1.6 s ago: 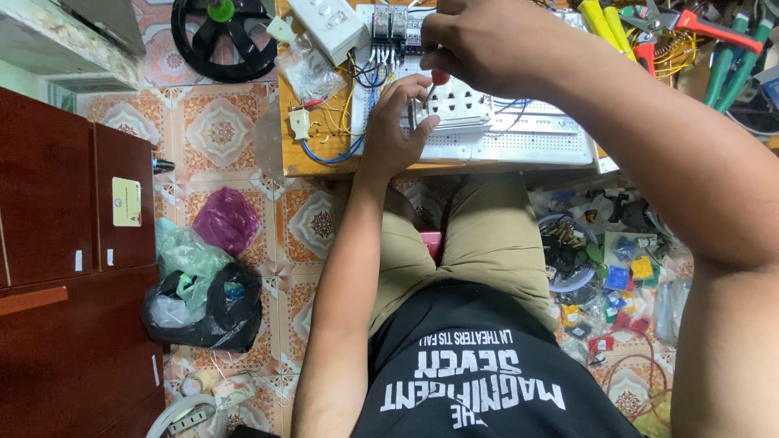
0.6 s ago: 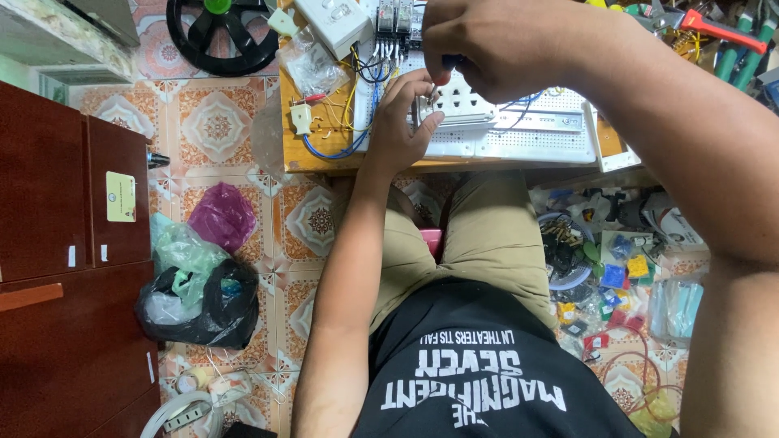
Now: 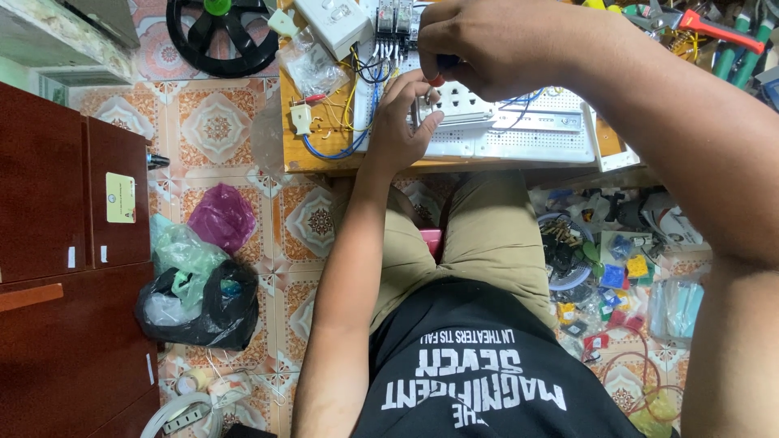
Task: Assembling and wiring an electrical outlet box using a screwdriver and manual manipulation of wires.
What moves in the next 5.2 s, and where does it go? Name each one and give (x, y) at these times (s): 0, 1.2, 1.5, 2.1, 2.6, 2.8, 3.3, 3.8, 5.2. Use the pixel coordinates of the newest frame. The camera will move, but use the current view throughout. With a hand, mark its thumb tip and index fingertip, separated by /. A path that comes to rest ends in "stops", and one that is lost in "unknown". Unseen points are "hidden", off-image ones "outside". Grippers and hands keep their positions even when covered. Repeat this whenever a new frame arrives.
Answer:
right hand: (449, 69)/(449, 69) (434, 67)/(440, 45) (431, 71)/(443, 45) (432, 72)/(435, 46) (431, 74)/(436, 50) (437, 70)/(442, 43) (432, 73)/(435, 42) (440, 66)/(440, 24) (441, 63)/(441, 32)

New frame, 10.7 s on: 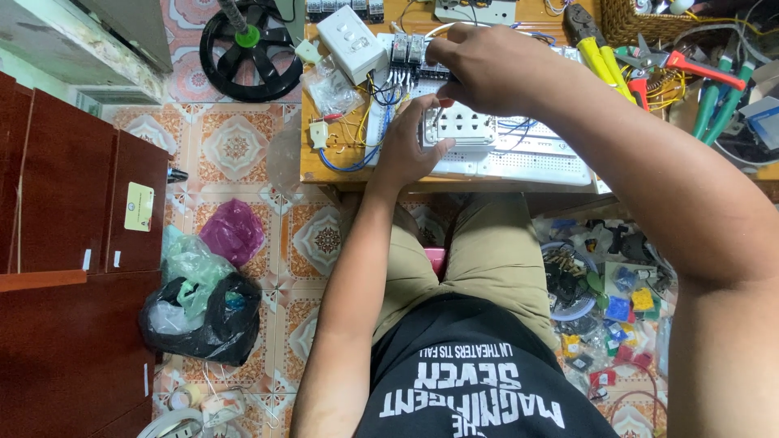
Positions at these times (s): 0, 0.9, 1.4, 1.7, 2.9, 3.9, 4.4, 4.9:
right hand: (446, 89)/(442, 59) (442, 98)/(428, 68) (449, 95)/(436, 64) (445, 88)/(447, 60) (453, 98)/(434, 49) (447, 100)/(447, 63) (442, 99)/(450, 60) (434, 97)/(447, 55)

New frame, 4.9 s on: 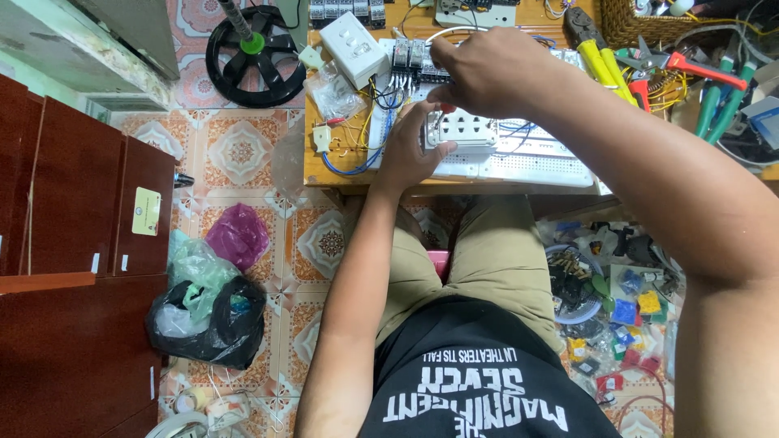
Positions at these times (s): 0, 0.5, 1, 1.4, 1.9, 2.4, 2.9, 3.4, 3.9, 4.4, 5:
left hand: (451, 147)/(444, 108) (454, 148)/(447, 109) (453, 148)/(446, 111) (452, 148)/(445, 109) (452, 149)/(446, 110) (454, 148)/(449, 106) (456, 145)/(445, 104) (466, 147)/(448, 101) (469, 141)/(446, 99) (462, 142)/(448, 104) (449, 141)/(440, 98)
right hand: (435, 101)/(447, 59) (436, 102)/(447, 62) (442, 100)/(446, 59) (442, 98)/(451, 64) (437, 96)/(459, 65) (445, 104)/(445, 60) (437, 99)/(445, 65) (450, 99)/(457, 82) (457, 86)/(466, 70) (446, 98)/(447, 68) (439, 91)/(445, 64)

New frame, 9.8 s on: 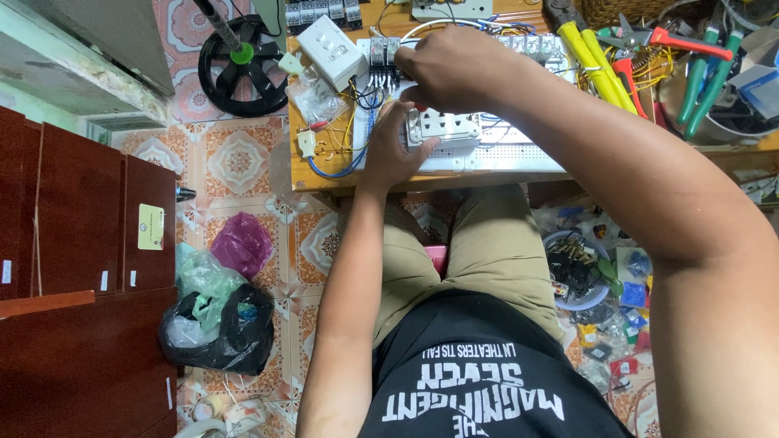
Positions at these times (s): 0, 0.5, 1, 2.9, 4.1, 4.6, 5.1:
screwdriver with red and blue handle: (421, 105) (422, 105) hidden hidden (485, 101) (476, 101) (465, 100)
left hand: (435, 144)/(424, 102) (433, 141)/(418, 106) (437, 137)/(421, 97) (450, 147)/(432, 110) (470, 148)/(454, 104) (461, 148)/(456, 117) (458, 146)/(453, 117)
right hand: (411, 98)/(418, 67) (407, 95)/(426, 72) (423, 89)/(436, 69) outside (484, 106)/(499, 81) (480, 102)/(481, 77) (471, 95)/(461, 74)

